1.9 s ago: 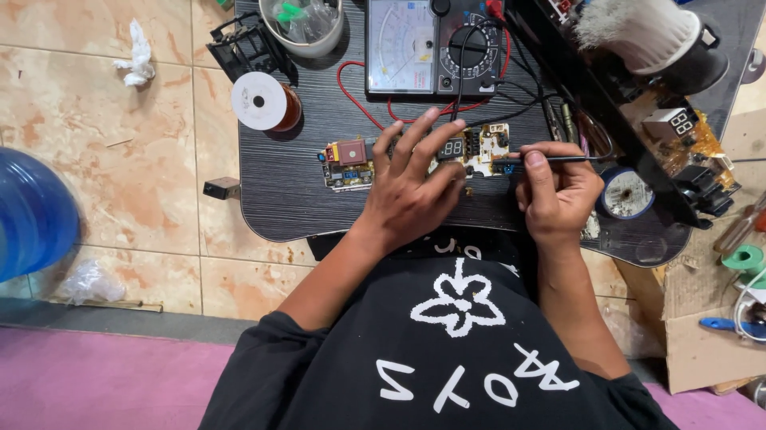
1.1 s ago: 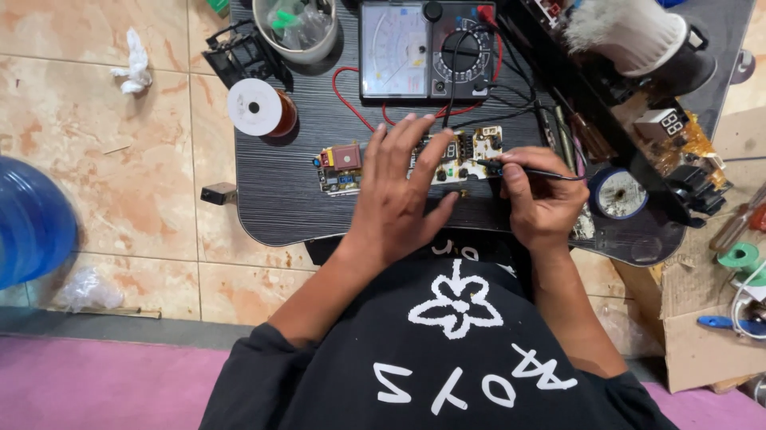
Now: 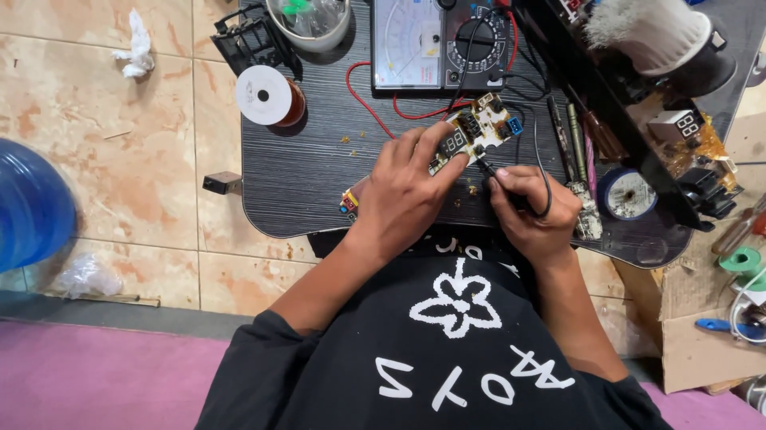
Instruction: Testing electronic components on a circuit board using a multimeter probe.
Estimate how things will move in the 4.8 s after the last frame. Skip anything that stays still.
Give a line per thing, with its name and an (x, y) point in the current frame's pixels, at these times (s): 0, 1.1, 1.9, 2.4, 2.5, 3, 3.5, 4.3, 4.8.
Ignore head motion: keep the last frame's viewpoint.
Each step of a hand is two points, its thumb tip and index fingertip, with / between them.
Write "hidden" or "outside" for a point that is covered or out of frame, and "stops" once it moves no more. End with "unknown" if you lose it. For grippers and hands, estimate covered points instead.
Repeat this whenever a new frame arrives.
black multimeter probe: (505, 188) (532, 186) (540, 177) (510, 184) (512, 180) (514, 168) (514, 169) (504, 167) (519, 160)
left hand: (453, 165)/(462, 157) (453, 176)/(469, 151) (482, 210)/(451, 203) (446, 182)/(446, 140) (445, 184)/(446, 139) (439, 183)/(447, 125) (439, 185)/(448, 126) (440, 185)/(449, 127) (437, 186)/(453, 136)
right hand: (492, 181)/(500, 181) (507, 172)/(508, 170) (527, 170)/(523, 165) (490, 177)/(495, 171) (491, 173)/(495, 165) (499, 160)/(496, 155) (488, 161)/(484, 156) (484, 161)/(477, 157) (499, 159)/(497, 154)

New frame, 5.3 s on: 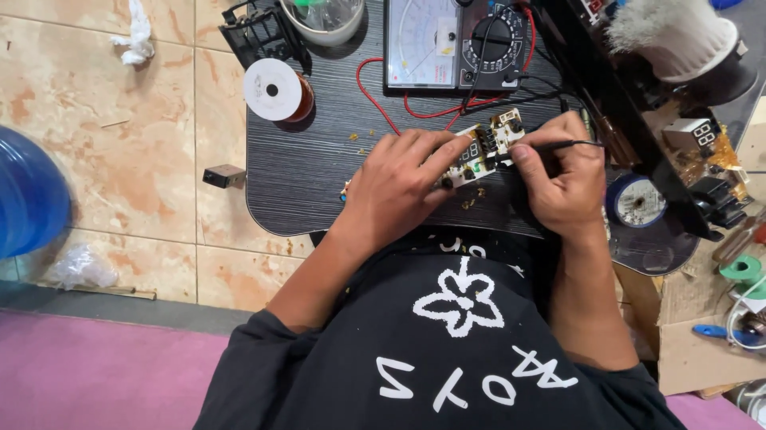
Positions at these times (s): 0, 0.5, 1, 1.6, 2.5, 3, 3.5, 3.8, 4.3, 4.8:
black multimeter probe: (535, 148) (534, 147) (531, 141) (527, 143) (534, 148) (535, 147) (531, 156) (538, 164) (561, 165) (510, 199)
left hand: (447, 190)/(469, 138) (446, 193)/(466, 138) (445, 194)/(467, 140) (447, 193)/(468, 139) (458, 184)/(462, 180) (463, 180)/(462, 180) (467, 196)/(465, 189) (474, 209)/(455, 206) (485, 202)/(461, 182) (454, 190)/(464, 134)
right hand: (518, 141)/(515, 143) (512, 144)/(510, 146) (508, 141)/(510, 145) (505, 142)/(506, 152) (514, 145)/(514, 151) (514, 142)/(512, 152) (511, 153)/(507, 164) (535, 156)/(525, 166) (552, 153)/(544, 158) (494, 188)/(501, 188)

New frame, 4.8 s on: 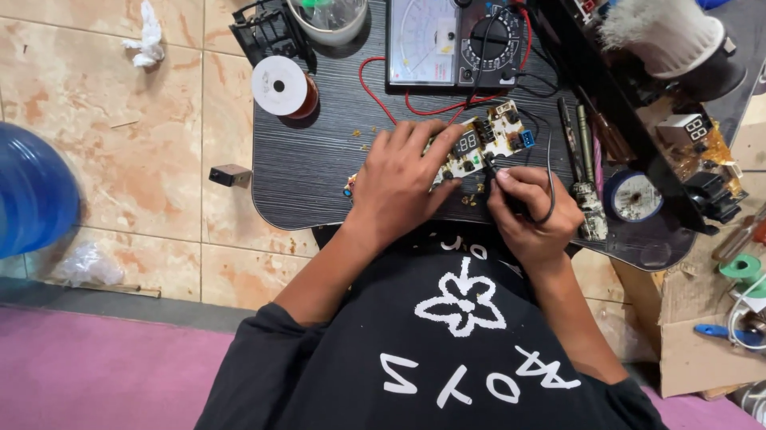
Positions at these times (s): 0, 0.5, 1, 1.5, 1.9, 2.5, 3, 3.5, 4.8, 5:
black multimeter probe: (505, 191) (500, 192) (502, 194) (503, 194) (502, 193) (499, 189) (514, 183) (544, 169) (527, 165) (526, 165)
right hand: (490, 180)/(497, 180) (486, 180)/(490, 181) (493, 181)/(491, 183) (494, 178)/(493, 181) (494, 178)/(494, 181) (494, 175)/(491, 177) (498, 169)/(504, 171) (521, 169)/(524, 154) (504, 159)/(505, 157) (503, 160)/(502, 158)

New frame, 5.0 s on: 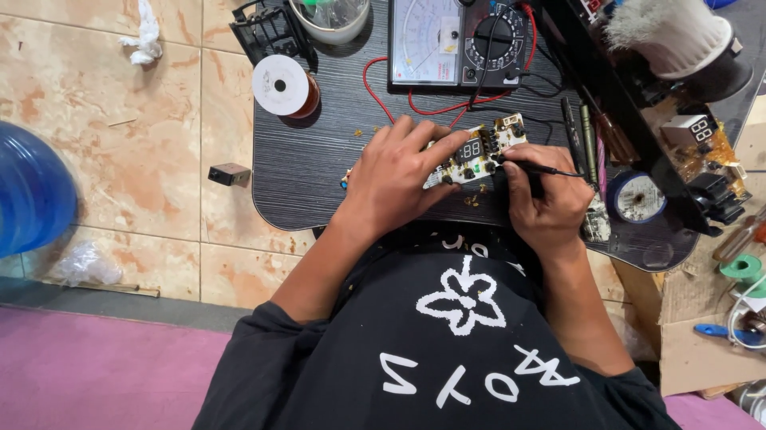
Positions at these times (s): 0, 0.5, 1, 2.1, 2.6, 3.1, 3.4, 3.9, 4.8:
black multimeter probe: (531, 166) (524, 167) (524, 165) (526, 164) (528, 164) (539, 163) (554, 166) (558, 170) (584, 151)
left hand: (451, 188)/(464, 137) (451, 188)/(464, 137) (449, 187)/(465, 136) (451, 187)/(464, 136) (451, 188)/(464, 137) (451, 188)/(463, 137) (473, 194)/(483, 131) (493, 184)/(491, 183) (411, 123)/(380, 147)
right hand: (508, 160)/(507, 158) (503, 160)/(505, 158) (503, 159)/(504, 156) (505, 159)/(506, 157) (508, 160)/(508, 160) (515, 157)/(513, 157) (544, 161)/(535, 163) (537, 170)/(525, 172) (588, 150)/(574, 146)

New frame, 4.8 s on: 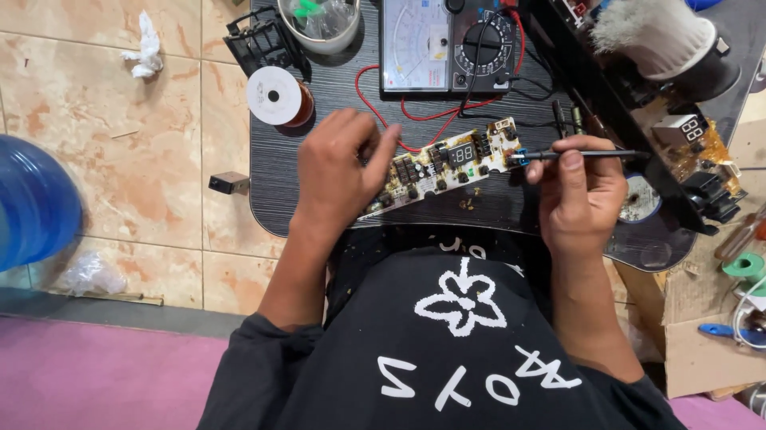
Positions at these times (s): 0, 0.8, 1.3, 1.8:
black multimeter probe: (572, 154) (520, 172) (515, 175) (513, 172)
left hand: (401, 131)/(370, 155) (450, 188)/(445, 140) (443, 193)/(443, 143) (451, 192)/(440, 145)
right hand: (576, 153)/(563, 150) (493, 167)/(499, 163) stops

